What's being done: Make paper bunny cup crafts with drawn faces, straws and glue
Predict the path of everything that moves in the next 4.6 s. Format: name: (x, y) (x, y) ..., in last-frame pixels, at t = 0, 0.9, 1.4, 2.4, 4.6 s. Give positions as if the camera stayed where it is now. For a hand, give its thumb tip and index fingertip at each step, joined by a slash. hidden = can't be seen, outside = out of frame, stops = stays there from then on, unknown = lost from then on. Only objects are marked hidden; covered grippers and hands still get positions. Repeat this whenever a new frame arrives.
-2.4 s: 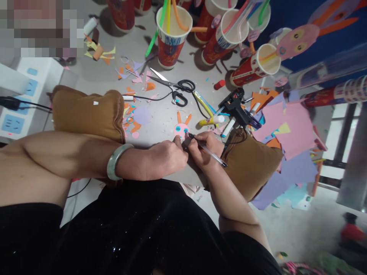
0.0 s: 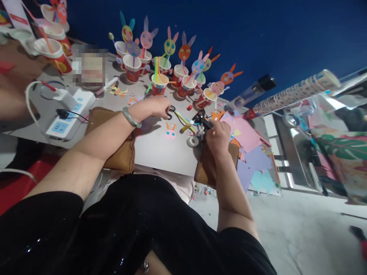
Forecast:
red paper cup with green, yellow and orange straws: (159, 86) (159, 86) (159, 86) (172, 96) (168, 111)
yellow glue stick: (186, 128) (186, 128) (186, 128) (186, 128) (194, 108)
left hand: (165, 117)/(165, 114) (154, 99)/(143, 83) (171, 83)/(159, 76) (177, 84)/(175, 85) (177, 98)/(175, 99)
right hand: (210, 129)/(206, 121) (180, 143)/(180, 143) (192, 142)/(192, 142) (204, 125)/(204, 127) (192, 113)/(194, 111)

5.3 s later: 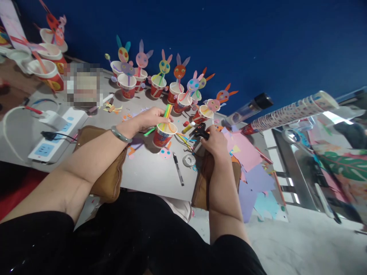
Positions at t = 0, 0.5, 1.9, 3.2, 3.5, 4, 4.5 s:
red paper cup with green, yellow and orange straws: (164, 134) (164, 130) (167, 141) stops
black hot glue gun: (200, 133) (219, 128) (187, 125) stops
left hand: (172, 123)/(172, 122) (173, 119)/(171, 118) (173, 129)/(177, 128) stops
right hand: (203, 138)/(206, 131) (216, 137)/(220, 124) (186, 138)/(187, 136) stops

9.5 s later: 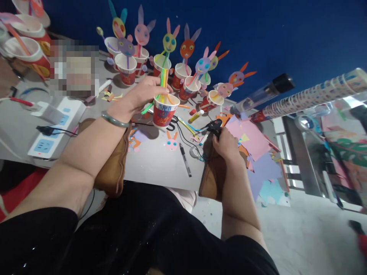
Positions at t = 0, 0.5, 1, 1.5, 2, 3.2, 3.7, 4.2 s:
pink paper bunny face with orange ears: (171, 144) (171, 144) (171, 142) (170, 142) (171, 143) (193, 95) stops
red paper cup with green, yellow and orange straws: (165, 109) (166, 110) (167, 112) (167, 113) (168, 113) (173, 134) stops
right hand: (215, 135)/(218, 129) (184, 139)/(181, 137) (175, 144)/(178, 142) (174, 144)/(177, 143) (172, 146)/(172, 144) (192, 98)/(199, 102) (192, 98)/(199, 102) (189, 98)/(199, 102)

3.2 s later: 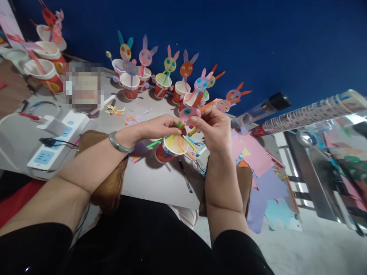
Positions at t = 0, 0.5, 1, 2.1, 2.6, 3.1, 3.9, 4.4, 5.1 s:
pink paper bunny face with orange ears: (190, 114) (190, 113) (190, 113) (189, 113) (189, 113) (181, 99) (180, 101) (175, 104) (175, 104)
red paper cup with green, yellow and orange straws: (171, 148) (172, 149) (171, 149) (171, 148) (171, 148) (171, 138) (172, 138) (170, 138) (169, 139)
left hand: (184, 136)/(187, 138) (186, 138)/(182, 139) (186, 138)/(182, 138) (183, 133)/(184, 135) (184, 134)/(181, 136) (182, 122)/(185, 123) (186, 125)/(188, 122) (181, 111)/(179, 112) (182, 113)/(177, 113)
right hand: (189, 116)/(196, 119) (189, 116)/(197, 119) (187, 116)/(197, 119) (180, 120)/(194, 110) (181, 121)/(194, 110) (187, 114)/(194, 108) (175, 126)/(179, 130) (174, 128)/(177, 133) (173, 129)/(177, 134)

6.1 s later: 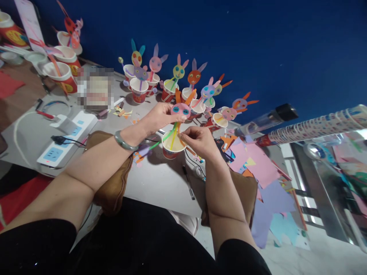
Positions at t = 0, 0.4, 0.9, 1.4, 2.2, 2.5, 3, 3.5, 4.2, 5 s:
pink paper bunny face with orange ears: (181, 112) (180, 111) (180, 112) (181, 111) (181, 111) (183, 109) (186, 108) (183, 108) (206, 99) (191, 105)
red paper cup with green, yellow and orange straws: (173, 145) (172, 145) (172, 145) (172, 145) (172, 145) (173, 143) (174, 141) (173, 141) (185, 133) (176, 137)
left hand: (189, 118)/(184, 117) (189, 118)/(183, 119) (188, 116)/(184, 120) (188, 114)/(184, 119) (189, 117)/(185, 118) (190, 119)/(185, 118) (192, 129)/(186, 120) (191, 117)/(182, 119) (191, 110)/(185, 116) (184, 130)/(176, 126)
right hand: (178, 134)/(182, 140) (178, 134)/(182, 141) (178, 135)/(182, 141) (178, 135)/(183, 141) (178, 134)/(183, 140) (180, 133)/(184, 139) (180, 131)/(184, 138) (179, 132)/(184, 139) (192, 123)/(196, 129) (180, 127)/(185, 132)

